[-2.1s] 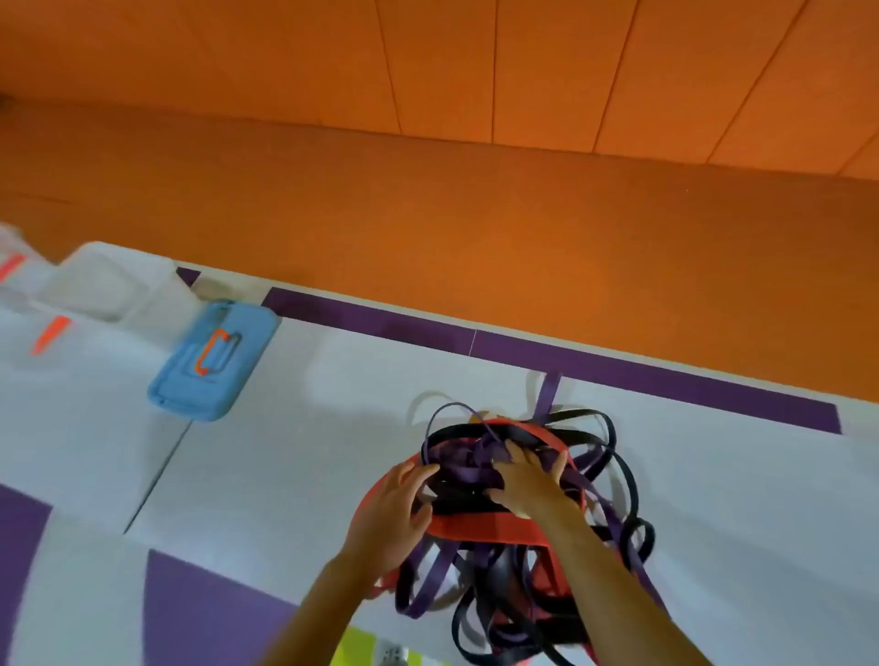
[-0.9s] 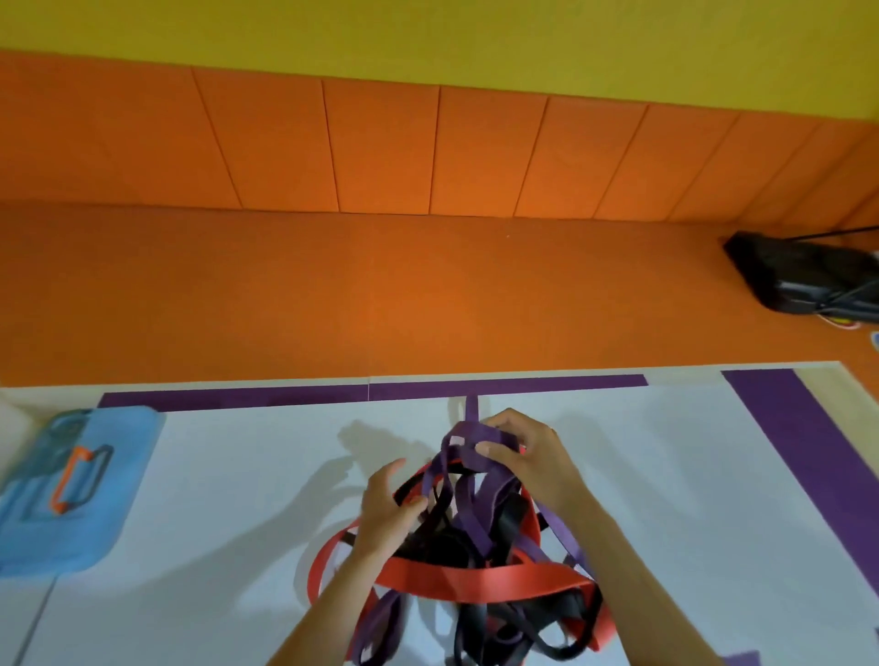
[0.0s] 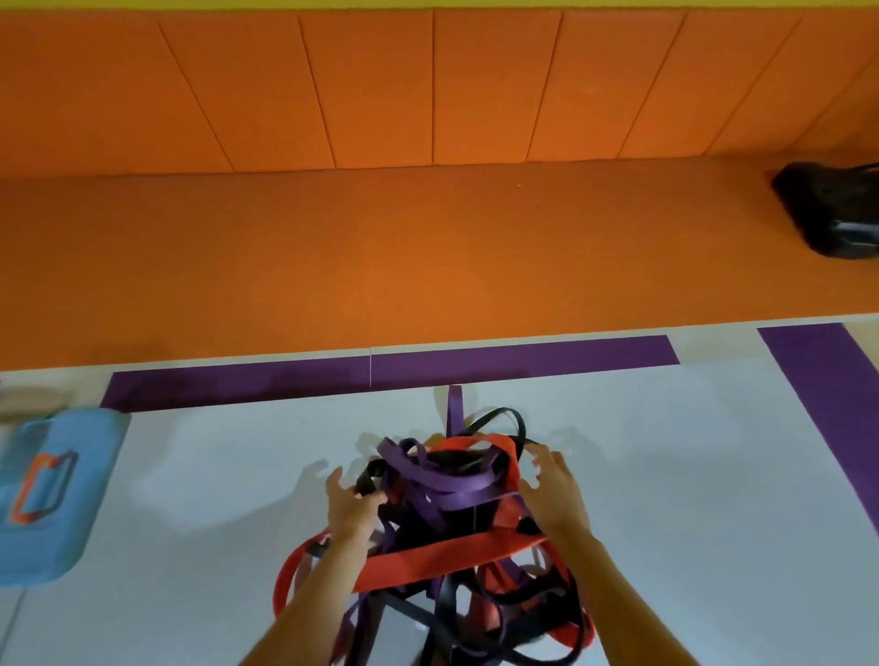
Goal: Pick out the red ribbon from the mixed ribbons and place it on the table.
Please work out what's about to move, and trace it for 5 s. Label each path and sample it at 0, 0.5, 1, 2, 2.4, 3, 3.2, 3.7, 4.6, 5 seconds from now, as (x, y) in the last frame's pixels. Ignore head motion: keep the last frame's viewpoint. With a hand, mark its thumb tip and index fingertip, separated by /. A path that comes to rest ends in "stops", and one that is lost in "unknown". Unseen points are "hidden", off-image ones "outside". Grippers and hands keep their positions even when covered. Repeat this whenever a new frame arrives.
red ribbon: (439, 556) (435, 559) (436, 560) (440, 577) (452, 569) (448, 545) (415, 532) (440, 544) (417, 537) (427, 517)
purple ribbon: (439, 488) (430, 483) (418, 493) (430, 497) (437, 500) (428, 498) (418, 500) (446, 503) (427, 535) (427, 535)
black ribbon: (467, 584) (469, 585) (474, 588) (477, 618) (486, 614) (467, 602) (471, 608) (462, 578) stops
left hand: (383, 498)/(340, 469) (375, 503)/(373, 492) (364, 489)/(349, 475) (410, 536)/(403, 504) (434, 582)/(429, 558) (378, 544)/(374, 513) (481, 597)/(498, 560) (503, 646)/(499, 633) (441, 602)/(428, 608) (449, 605)/(437, 527)
right hand: (520, 471)/(526, 447) (500, 485)/(501, 479) (496, 508)/(505, 486) (557, 535)/(547, 516) (608, 613)/(631, 575) (585, 647)/(592, 631) (578, 628)/(585, 613) (630, 578)/(626, 571) (436, 576)/(433, 524) (508, 507)/(460, 464)

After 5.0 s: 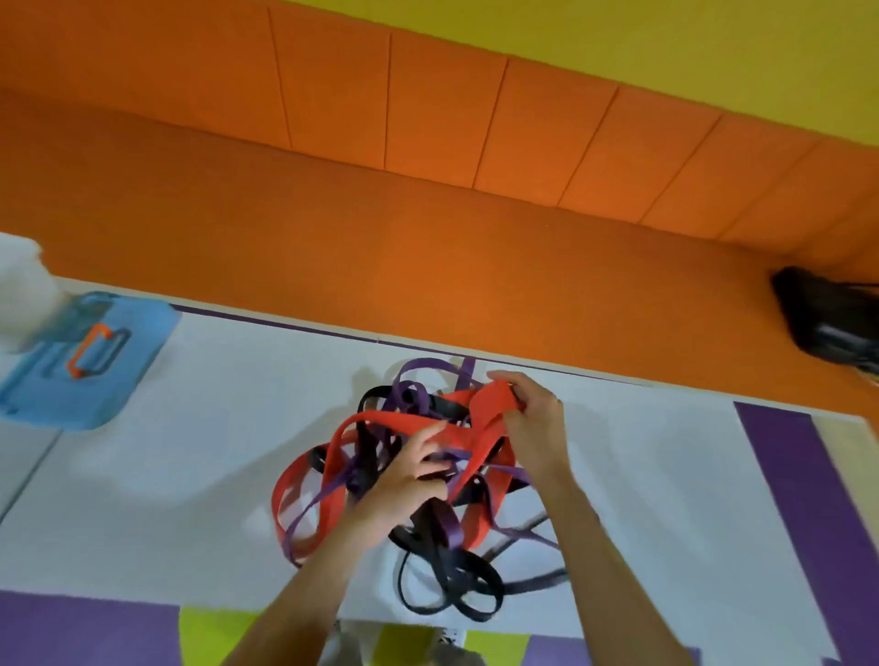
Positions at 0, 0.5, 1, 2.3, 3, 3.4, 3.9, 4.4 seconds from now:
red ribbon: (439, 434) (401, 407) (341, 386) (378, 444) (309, 417) (298, 411) (314, 399) (359, 413)
purple ribbon: (419, 446) (419, 446) (419, 446) (425, 411) (335, 452) stops
left hand: (454, 488)/(454, 431) (414, 427)/(405, 417) (344, 362)/(331, 350) (376, 397)/(377, 397) (268, 369)/(249, 364) (240, 365)/(221, 359) (273, 345)/(263, 345) (362, 373)/(354, 364)
right hand: (518, 420)/(487, 379) (428, 448)/(450, 393) (497, 530)/(531, 481) (415, 429)/(421, 429) (491, 460)/(517, 425) (454, 428)/(462, 420) (436, 341)/(450, 310) (370, 373)/(371, 350)

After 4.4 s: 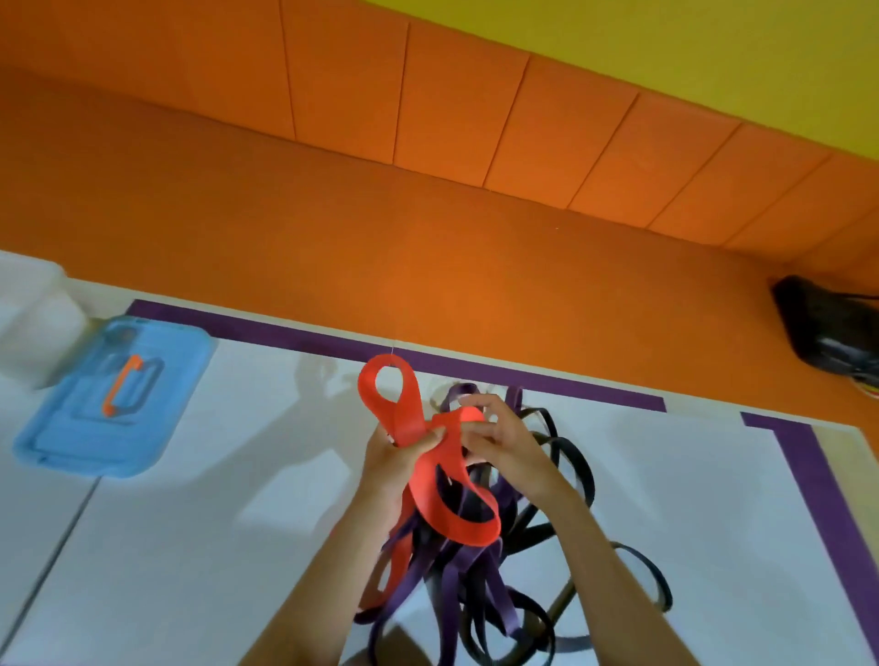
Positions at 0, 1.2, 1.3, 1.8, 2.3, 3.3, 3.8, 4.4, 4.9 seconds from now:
red ribbon: (433, 467) (432, 397) (433, 397) (391, 393) (395, 445) (349, 409) (282, 471) (224, 534) (269, 583)
purple ribbon: (453, 563) (482, 511) (485, 513) (483, 523) (462, 561) (472, 521) (468, 526) (460, 542) (477, 553)
black ribbon: (515, 556) (515, 556) (515, 556) (515, 556) (513, 561) (495, 570) (509, 536) (513, 519) (507, 510)
left hand: (449, 434)/(434, 419) (435, 363)/(413, 350) (434, 360)/(411, 348) (380, 348)/(349, 345) (403, 403)/(393, 400) (338, 361)/(320, 354) (268, 459)/(260, 451) (158, 526)/(144, 519) (193, 594)/(187, 582)
right hand: (461, 436)/(459, 408) (505, 496)/(521, 489) (511, 497)/(524, 492) (527, 493)/(529, 488) (445, 488)/(487, 462) (515, 517)/(523, 484) (413, 524)/(395, 489) (446, 533)/(449, 527) (379, 538)/(371, 517)

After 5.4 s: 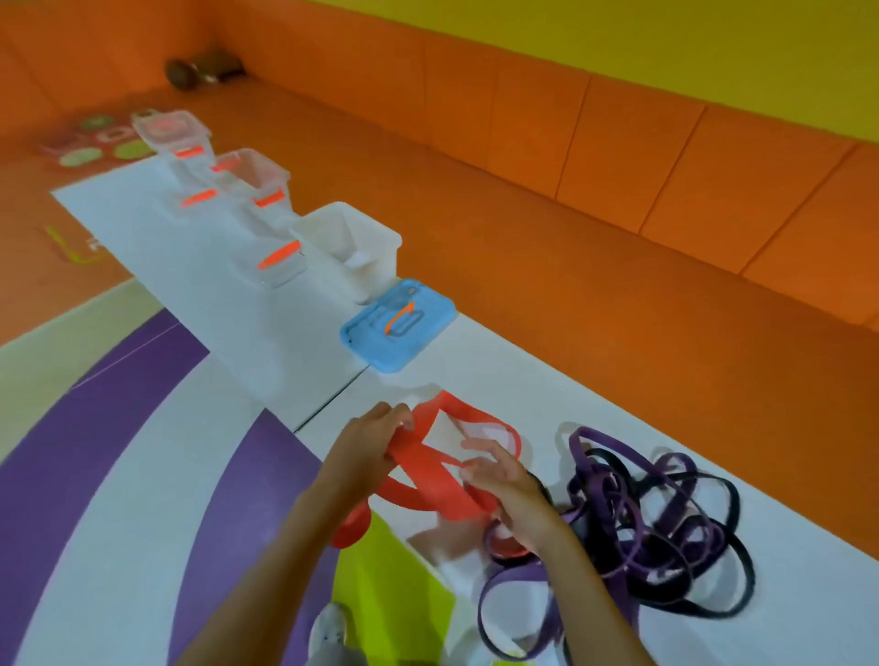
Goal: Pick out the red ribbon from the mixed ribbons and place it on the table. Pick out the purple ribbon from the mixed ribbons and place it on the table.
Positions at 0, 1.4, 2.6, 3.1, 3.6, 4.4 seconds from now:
red ribbon: (429, 470) (356, 378) (401, 411) (401, 401) (396, 410) (396, 410)
purple ribbon: (611, 529) (572, 491) (586, 513) (586, 513) (586, 513) (611, 515)
black ribbon: (652, 556) (652, 556) (652, 556) (635, 576) (646, 591) (646, 591)
left hand: (398, 451)/(404, 434) (307, 328)/(338, 321) (399, 426)/(418, 398) (426, 427)/(434, 398) (516, 493)/(539, 464) (619, 584)/(612, 526)
right hand: (459, 473)/(459, 447) (432, 474)/(467, 431) (451, 454)/(451, 448) (497, 459)/(490, 459) (586, 577)/(616, 553) (632, 540)/(626, 516)

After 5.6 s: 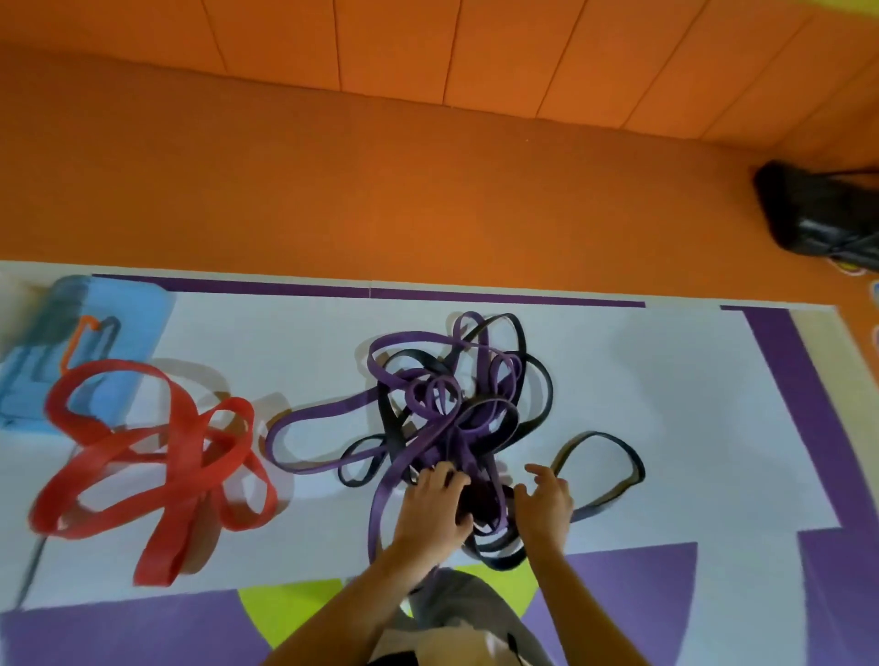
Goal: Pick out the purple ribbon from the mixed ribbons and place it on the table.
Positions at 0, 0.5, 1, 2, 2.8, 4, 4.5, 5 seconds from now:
purple ribbon: (426, 426) (433, 425) (431, 424) (414, 401) (394, 409) (434, 412) (421, 412) (446, 387)
black ribbon: (488, 460) (490, 470) (492, 459) (499, 448) (484, 435) (499, 453) stops
left hand: (467, 508)/(466, 478) (431, 450)/(423, 447) (397, 372)/(400, 379) (399, 382)/(379, 372) (348, 438)/(362, 409) (395, 443)/(414, 407) (485, 391)/(479, 385) (415, 322)/(409, 324)
right hand: (520, 486)/(527, 470) (515, 522)/(514, 513) (480, 526)/(498, 476) (547, 460)/(545, 458) (490, 417)/(489, 423) (563, 389)/(564, 375) (537, 397)/(523, 385) (514, 394)/(523, 388)

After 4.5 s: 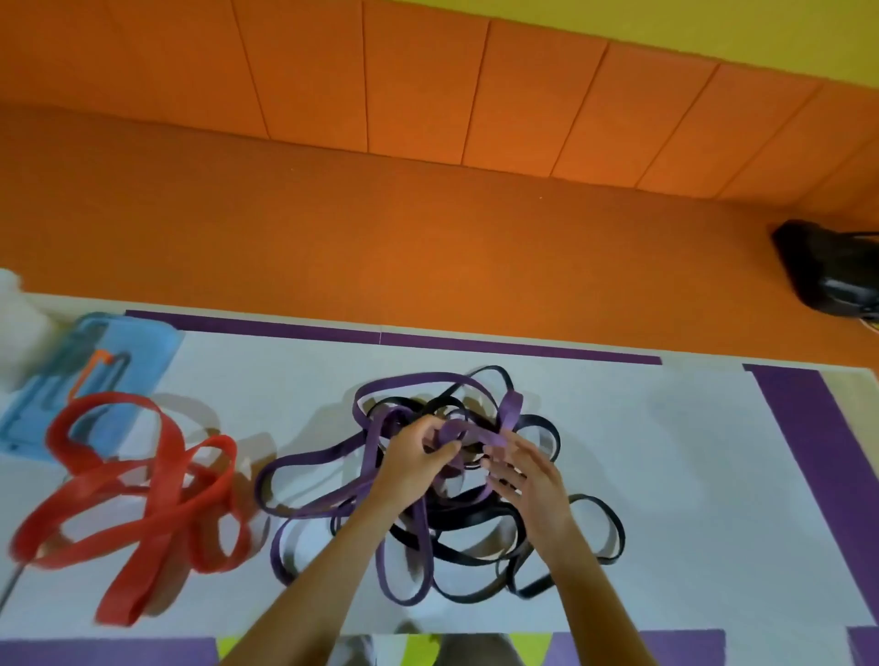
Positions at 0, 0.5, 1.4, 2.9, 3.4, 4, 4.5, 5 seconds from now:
purple ribbon: (398, 460) (435, 431) (394, 455) (383, 434) (372, 451) (361, 439) (370, 434) (349, 450)
left hand: (458, 441)/(453, 436) (386, 370)/(381, 371) (309, 407)/(296, 419) (336, 350)/(337, 343) (334, 384)/(328, 379) (413, 463)/(405, 410) (394, 448)/(387, 404) (364, 454)/(382, 408)
right hand: (511, 451)/(500, 438) (498, 446)/(509, 440) (531, 473)/(529, 455) (534, 422)/(528, 406) (539, 457)/(536, 428) (442, 475)/(445, 447) (492, 447)/(497, 456) (475, 492)/(501, 509)

